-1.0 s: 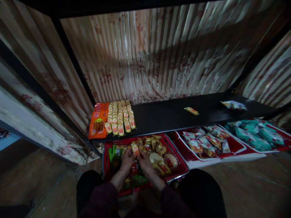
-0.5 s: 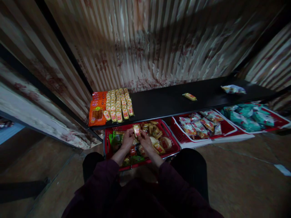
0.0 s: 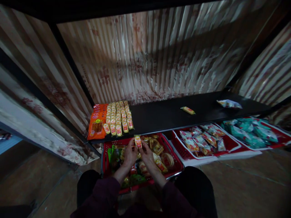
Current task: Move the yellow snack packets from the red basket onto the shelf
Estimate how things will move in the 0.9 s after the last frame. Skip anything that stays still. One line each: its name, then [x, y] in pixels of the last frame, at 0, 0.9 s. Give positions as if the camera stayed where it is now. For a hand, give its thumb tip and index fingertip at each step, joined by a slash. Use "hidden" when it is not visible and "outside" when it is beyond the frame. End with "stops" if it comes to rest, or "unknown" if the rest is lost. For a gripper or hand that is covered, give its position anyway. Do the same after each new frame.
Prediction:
yellow snack packet with red label: [138, 142] [142, 134]
left hand: [136, 147]/[136, 140] [141, 138]/[141, 131]
right hand: [139, 147]/[139, 140] [144, 138]/[143, 133]

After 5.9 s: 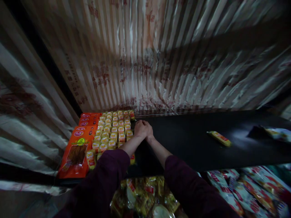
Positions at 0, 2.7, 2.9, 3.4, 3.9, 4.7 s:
yellow snack packet with red label: hidden [133, 201] [136, 204] [136, 213] outside [130, 215]
left hand: [146, 127]/[147, 125] [129, 199]/[127, 187] [131, 200]/[129, 191] [131, 211]/[131, 200] outside outside/[125, 215]
right hand: [142, 128]/[139, 126] [137, 217]/[138, 215] [140, 215]/[141, 211] outside/[142, 213] outside outside/[139, 212]

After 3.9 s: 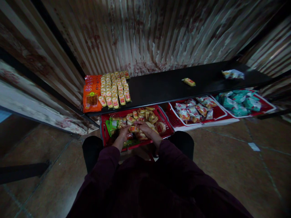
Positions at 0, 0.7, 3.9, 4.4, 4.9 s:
yellow snack packet with red label: [134, 129] [131, 125] [133, 122] [135, 121] [140, 117]
left hand: [131, 126]/[129, 126] [131, 129]/[129, 126] [130, 125]/[131, 123] [134, 127]/[132, 123] [139, 122]/[138, 119]

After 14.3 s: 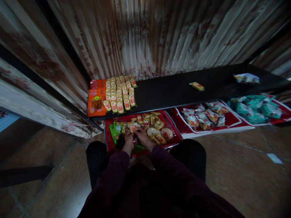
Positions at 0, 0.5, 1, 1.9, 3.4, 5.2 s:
yellow snack packet with red label: [133, 128] [133, 129] [133, 131] [132, 131] [132, 133] [143, 125]
left hand: [134, 133]/[132, 130] [135, 133]/[132, 130] [134, 133]/[131, 131] [131, 132]/[132, 133] [131, 134]/[133, 133] [143, 130]/[142, 127]

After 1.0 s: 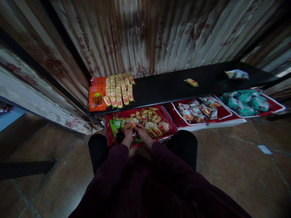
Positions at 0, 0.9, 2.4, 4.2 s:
yellow snack packet with red label: [132, 125] [131, 124] [131, 126] [141, 118]
left hand: [133, 126]/[130, 125] [130, 125]/[131, 126] [130, 127]/[132, 126] [141, 123]/[140, 120]
right hand: [134, 127]/[134, 124] [135, 126]/[133, 124] [136, 127]/[132, 124] [143, 122]/[142, 121]

